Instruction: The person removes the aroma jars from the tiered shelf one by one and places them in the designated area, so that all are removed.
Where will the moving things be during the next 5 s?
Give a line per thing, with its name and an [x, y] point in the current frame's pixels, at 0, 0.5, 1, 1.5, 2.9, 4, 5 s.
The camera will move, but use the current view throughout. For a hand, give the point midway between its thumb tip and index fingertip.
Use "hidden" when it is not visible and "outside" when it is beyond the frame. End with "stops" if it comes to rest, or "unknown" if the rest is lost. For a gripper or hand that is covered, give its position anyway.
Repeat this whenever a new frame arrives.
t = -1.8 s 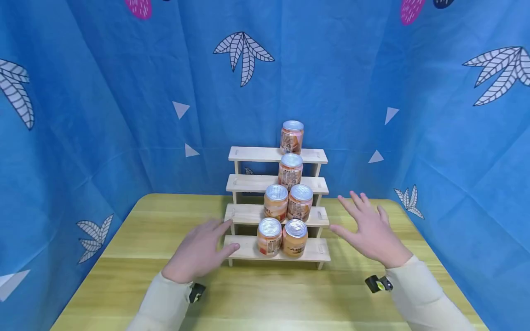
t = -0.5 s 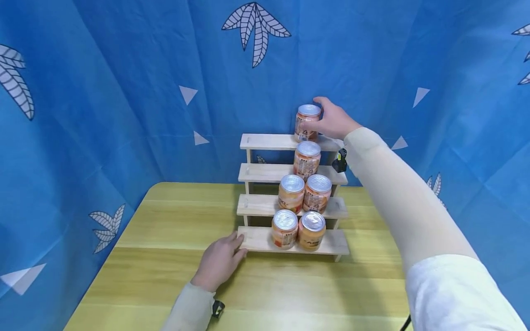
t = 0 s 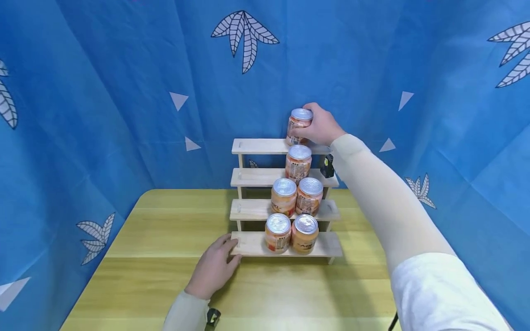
orange aroma jar with silver lid: [299, 127] [328, 127] [360, 143] [353, 180] [341, 208] stops
right hand: [299, 121] [327, 119] [359, 134] [353, 173] [340, 193] [339, 164] [307, 157]

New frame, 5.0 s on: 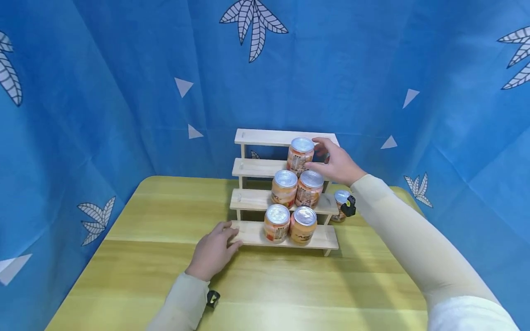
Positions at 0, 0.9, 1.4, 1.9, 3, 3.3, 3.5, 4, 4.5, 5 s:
orange aroma jar with silver lid: [301, 156] [300, 156] [301, 156] [305, 156] [323, 156] [325, 155] [328, 156] [333, 157] [338, 157] [347, 157]
right hand: [310, 151] [300, 151] [300, 152] [304, 153] [323, 152] [325, 151] [328, 151] [334, 151] [339, 151] [347, 151]

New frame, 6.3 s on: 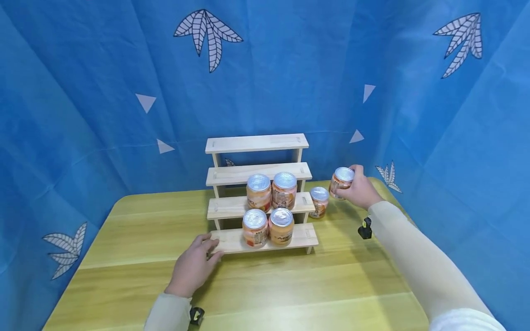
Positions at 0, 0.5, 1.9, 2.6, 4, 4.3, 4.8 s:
orange aroma jar with silver lid: [341, 183] [339, 195] [337, 203] stops
right hand: [342, 178] [339, 190] [336, 184] [319, 171] [283, 184] stops

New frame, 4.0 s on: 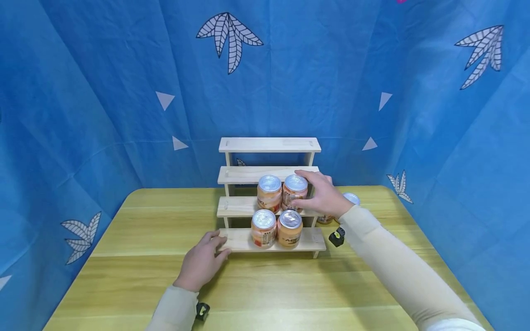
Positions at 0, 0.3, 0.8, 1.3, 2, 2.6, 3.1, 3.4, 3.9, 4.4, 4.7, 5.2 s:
orange aroma jar with silver lid: [295, 193] [295, 193] [295, 193] [295, 193] [299, 192] [309, 191] [317, 192] [323, 192] [341, 181] [355, 177] [363, 178] [375, 182]
right hand: [293, 187] [291, 186] [292, 187] [293, 187] [296, 186] [306, 185] [316, 184] [322, 184] [339, 175] [353, 170] [361, 171] [372, 174]

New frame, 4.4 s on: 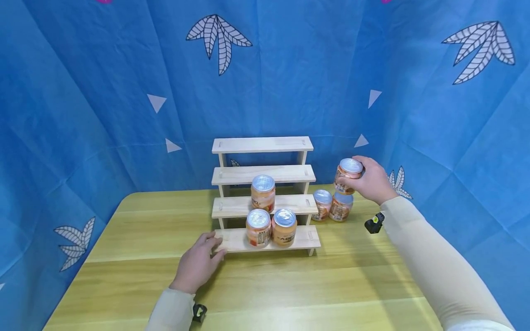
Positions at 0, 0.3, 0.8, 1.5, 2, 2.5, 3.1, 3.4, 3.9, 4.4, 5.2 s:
orange aroma jar with silver lid: [347, 176] [356, 176] [369, 179] [369, 192] [365, 198] [365, 199] [363, 202] [358, 205] stops
right hand: [346, 168] [353, 169] [364, 172] [363, 188] [360, 195] [361, 196] [364, 189] [362, 183] [342, 175] [326, 176] [299, 180]

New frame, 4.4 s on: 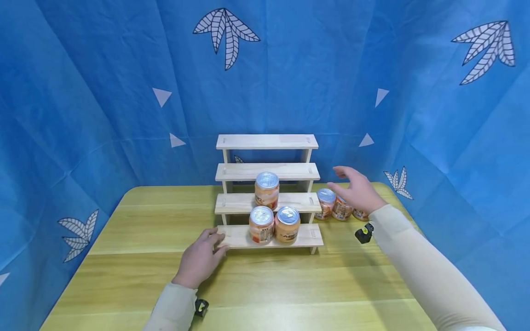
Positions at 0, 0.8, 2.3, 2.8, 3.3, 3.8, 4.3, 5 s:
orange aroma jar with silver lid: [267, 190] [267, 190] [267, 190] [269, 190] [279, 189] [293, 187] [308, 187] [330, 191]
right hand: [330, 175] [303, 179] [266, 184] [266, 184] [276, 182] [291, 180] [307, 178] [328, 182]

